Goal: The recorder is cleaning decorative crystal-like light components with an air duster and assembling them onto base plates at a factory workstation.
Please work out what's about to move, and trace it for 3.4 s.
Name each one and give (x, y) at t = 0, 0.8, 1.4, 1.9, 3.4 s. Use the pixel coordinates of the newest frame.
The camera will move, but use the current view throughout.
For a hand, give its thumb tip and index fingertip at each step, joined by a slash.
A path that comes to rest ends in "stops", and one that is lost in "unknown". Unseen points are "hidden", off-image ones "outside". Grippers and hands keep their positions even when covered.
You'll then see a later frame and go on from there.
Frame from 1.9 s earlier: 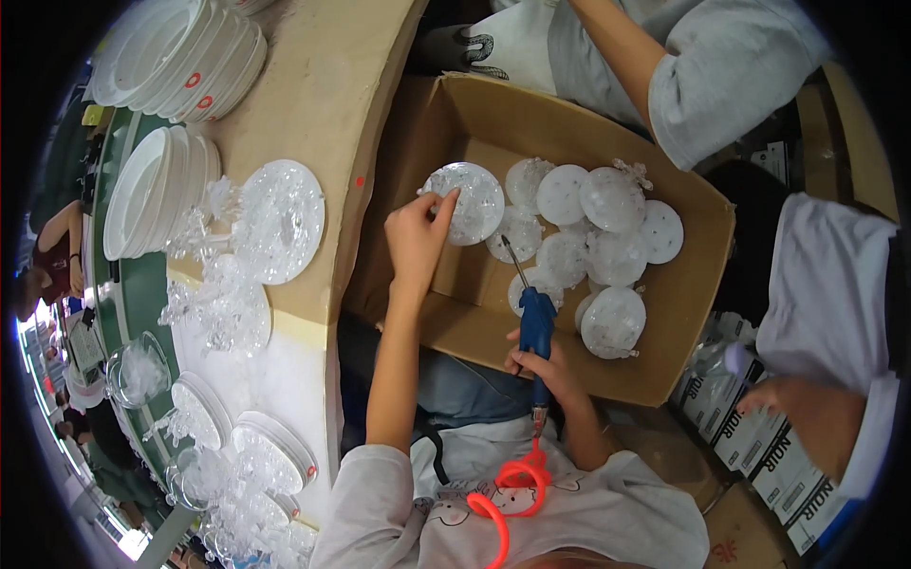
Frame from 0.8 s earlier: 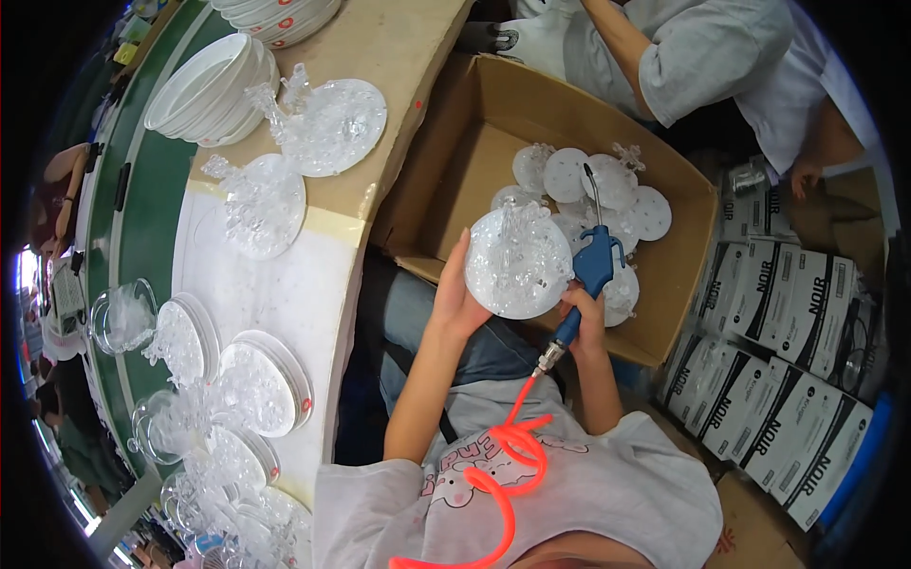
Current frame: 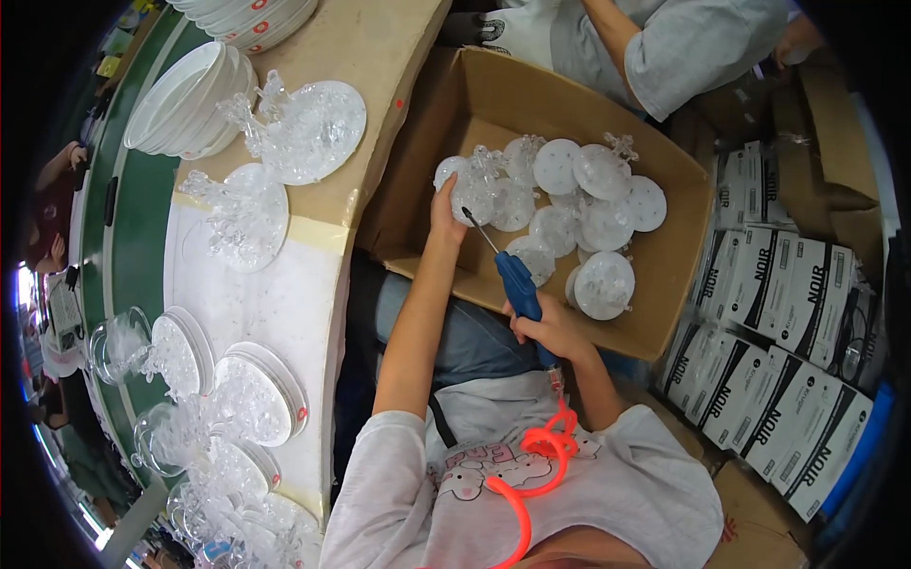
blue air duster gun with red coiled hose: (518, 287) (528, 274) (516, 284) (527, 283) (449, 258)
clear crystal ornament on round disc: (474, 193) (454, 194) (450, 196) (450, 200) (347, 313)
left hand: (455, 175)/(466, 170) (433, 181)/(447, 171) (430, 184)/(441, 175) (429, 186)/(439, 179) (310, 338)/(319, 302)
right hand: (518, 323)/(509, 310) (525, 305)/(522, 299) (520, 319)/(514, 310) (527, 314)/(523, 307) (438, 268)/(462, 272)

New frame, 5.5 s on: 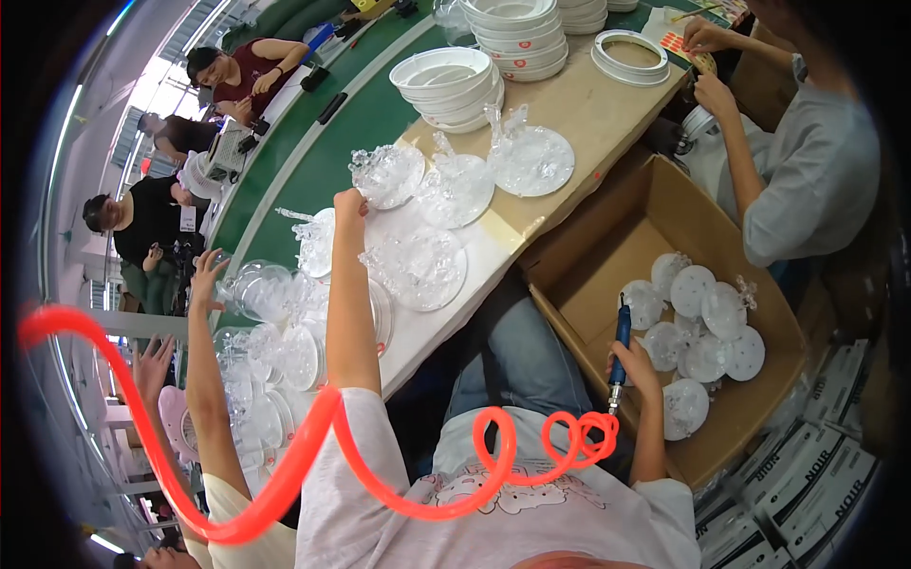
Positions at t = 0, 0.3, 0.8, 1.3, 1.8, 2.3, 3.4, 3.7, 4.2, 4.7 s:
blue air duster gun with red coiled hose: (622, 336) (618, 331) (629, 335) (652, 356) (643, 383) (622, 372) (610, 358) stops
clear crystal ornament on round disc: (390, 175) (373, 172) (387, 160) (494, 170) (631, 277) (628, 281) (616, 274) stops
left hand: (359, 194)/(360, 191) (348, 192)/(352, 188) (345, 161)/(364, 150) (414, 177)/(432, 160) (610, 251)/(622, 254) (603, 251)/(625, 263) (591, 252)/(611, 253) stops
right hand: (612, 343)/(615, 348) (610, 343)/(612, 350) (620, 348)/(620, 353) (641, 389)/(633, 360) (632, 413)/(637, 394) (612, 397)/(619, 382) (603, 380)/(606, 372) (597, 373)/(602, 366) (598, 370)/(604, 364) (598, 381)/(605, 365)

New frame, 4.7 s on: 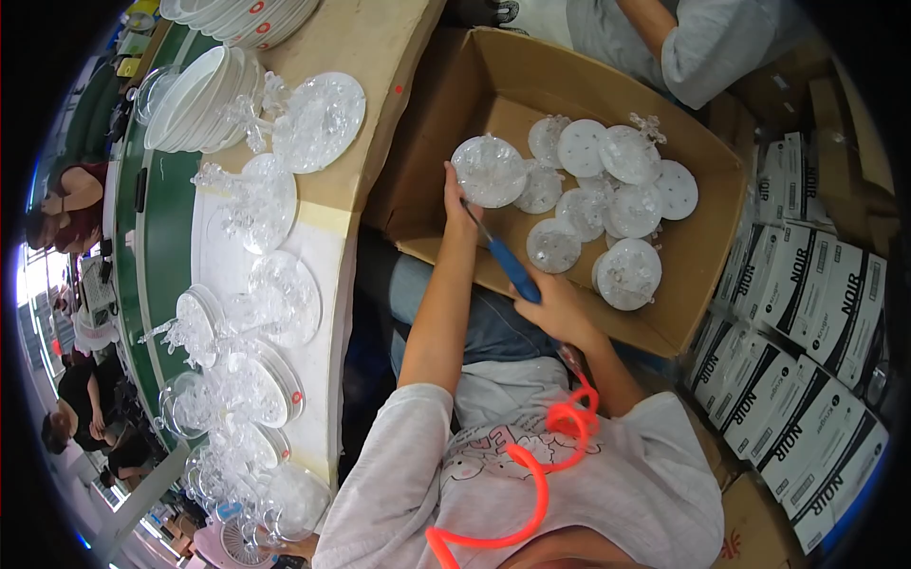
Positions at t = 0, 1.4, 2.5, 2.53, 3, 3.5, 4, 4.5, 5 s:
blue air duster gun with red coiled hose: (514, 270) (563, 289) (624, 239) (618, 237) (595, 245) (585, 247) (605, 262) (610, 278) (586, 259)
clear crystal ornament on round disc: (490, 171) hidden (356, 245) (310, 248) (180, 204) (202, 229) (206, 237) stops
clear crystal ornament on round disc: (538, 186) (538, 186) (538, 186) (538, 186) (538, 186) (538, 186) (538, 186) (531, 186) (518, 186)
right hand: (521, 302)/(520, 280) (569, 324)/(561, 306) (613, 263)/(603, 243) (606, 261)/(596, 242) (588, 271)/(575, 254) (585, 275)/(572, 260) (596, 290)/(588, 278) (602, 305)/(596, 292) (584, 284)/(576, 274)

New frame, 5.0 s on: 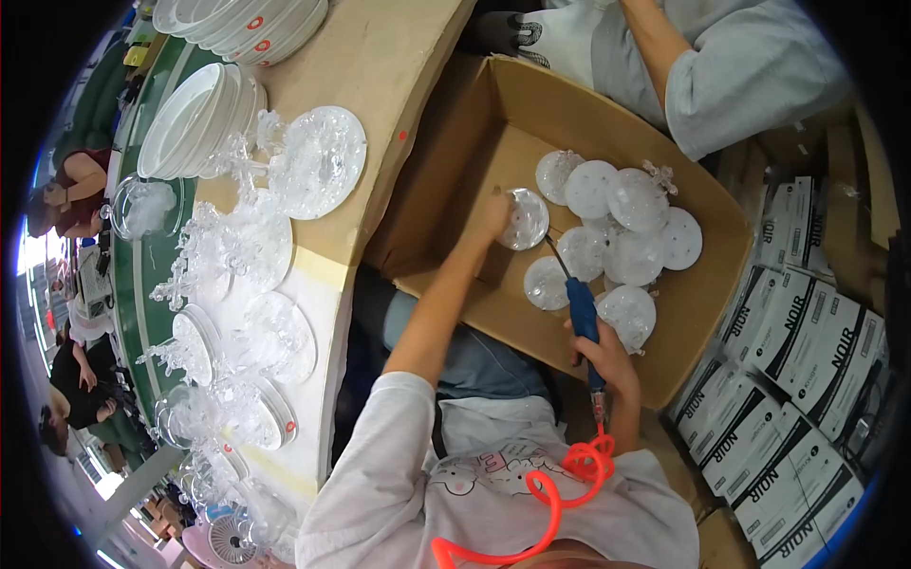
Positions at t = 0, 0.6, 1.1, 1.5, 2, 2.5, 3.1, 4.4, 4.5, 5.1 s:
blue air duster gun with red coiled hose: (582, 312) (532, 311) (550, 295) (532, 296) (544, 296) (524, 295) (527, 292) (551, 288) (543, 274) (473, 219)
clear crystal ornament on round disc: (521, 219) (471, 209) (467, 210) (471, 203) (472, 204) (472, 198) (475, 206) (480, 217) (469, 222) (369, 450)
left hand: (513, 209)/(508, 203) (475, 198)/(471, 188) (474, 199)/(467, 190) (471, 198)/(465, 188) (473, 198)/(466, 189) (471, 192)/(463, 182) (473, 198)/(466, 187) (469, 220)/(475, 200) (455, 226)/(455, 203) (377, 452)/(355, 448)
right hand: (576, 338)/(570, 325) (534, 346)/(531, 332) (543, 336)/(544, 326) (529, 337)/(530, 327) (541, 330)/(546, 321) (525, 333)/(532, 320) (527, 329)/(529, 317) (536, 295)/(539, 301) (530, 273)/(533, 285) (491, 187)/(489, 207)

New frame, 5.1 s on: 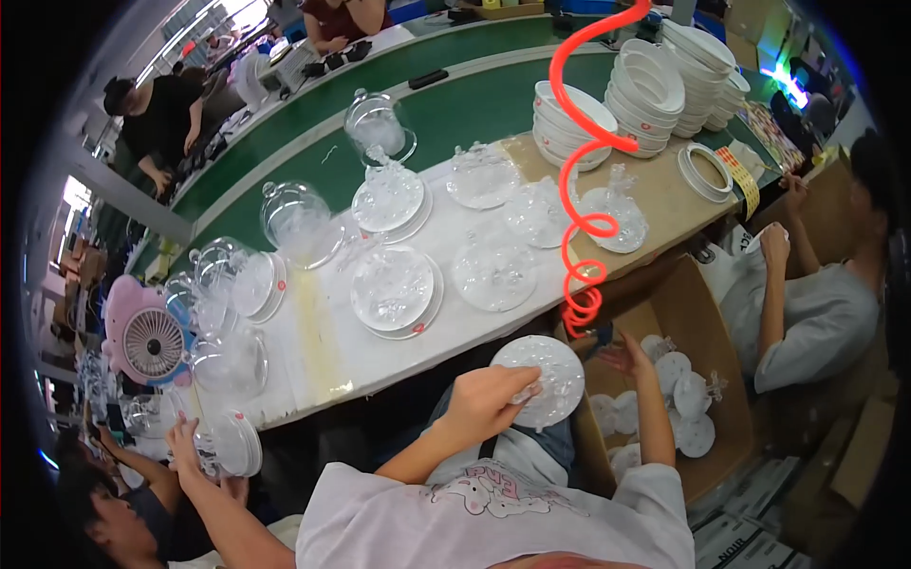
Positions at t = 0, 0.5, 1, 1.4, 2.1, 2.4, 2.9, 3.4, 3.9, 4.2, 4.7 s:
blue air duster gun with red coiled hose: (601, 336) (589, 351) (589, 351) (589, 351) (589, 351) hidden hidden hidden hidden hidden hidden
clear crystal ornament on round disc: (538, 381) (455, 385) (455, 384) (478, 384) (526, 401) (526, 389) (534, 395) (577, 426) (575, 425) (548, 412) (424, 378)
white ring base with red sticker: (574, 105) (579, 106) (587, 76) (711, 414) (567, 417) (551, 408) (546, 380) (537, 402) (526, 380) (479, 374) (384, 372)
left hand: (530, 390)/(536, 370) (439, 391)/(430, 378) (442, 393)/(431, 378) (471, 382)/(469, 365) (502, 384)/(500, 374) (512, 373)/(514, 363) (547, 442)/(557, 435) (524, 396)/(513, 366) (515, 401)/(507, 372) (476, 425)/(468, 382) (398, 444)/(369, 391)
right hand: (625, 327)/(609, 338) (603, 103)/(608, 93) (612, 87)/(611, 83) (793, 363)/(762, 334) (576, 386)/(575, 368) (570, 382)/(571, 354) (567, 456)/(562, 410) (609, 434)/(612, 423) (609, 433)/(615, 415) (591, 425)/(604, 401) (491, 379)/(490, 351)

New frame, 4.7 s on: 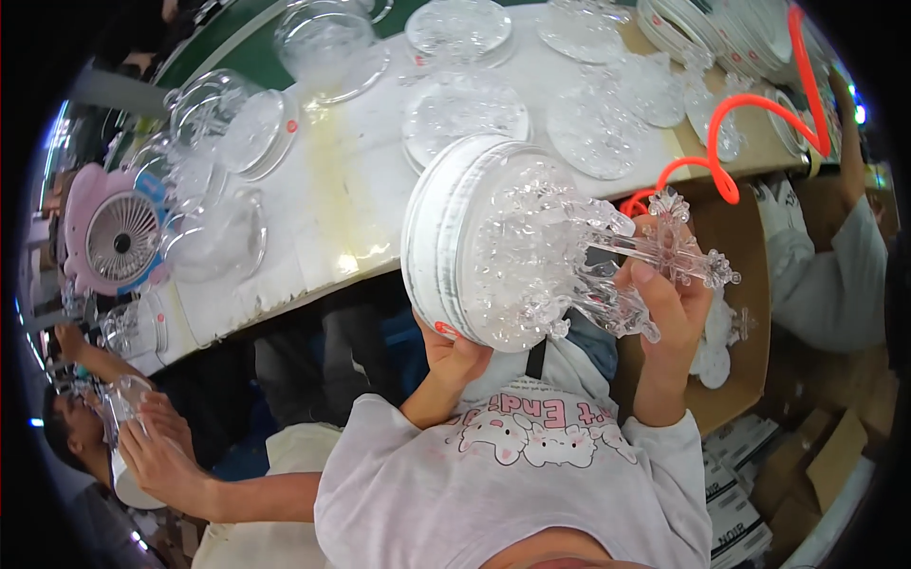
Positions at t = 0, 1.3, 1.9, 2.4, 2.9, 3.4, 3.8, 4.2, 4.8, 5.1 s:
clear crystal ornament on round disc: (534, 253) (325, 197) (325, 211) (327, 208) (328, 204) (288, 200) (292, 196) (295, 177) stops
white ring base with red sticker: (458, 239) (334, 221) (335, 226) (338, 222) (335, 217) (306, 203) (308, 200) (314, 178) stops
crystal ornament on white base: (465, 119) (465, 119) (465, 119) (465, 119) (465, 119) (465, 119) (465, 119) (465, 119) (411, 143) (411, 139)
left hand: (468, 346)/(421, 268) (363, 257)/(292, 250) (377, 250)/(294, 238) (376, 247)/(293, 238) (382, 245)/(279, 227) (345, 222)/(257, 226) (339, 224)/(251, 242) (470, 211)/(348, 179) (450, 199)/(350, 157) (450, 201)/(352, 173)
right hand: (641, 267)/(635, 228) (313, 148)/(329, 140) (316, 167)/(326, 159) (311, 167)/(320, 154) (308, 175)/(314, 154) (408, 3)/outside outside outside outside (683, 22)/(693, 8)

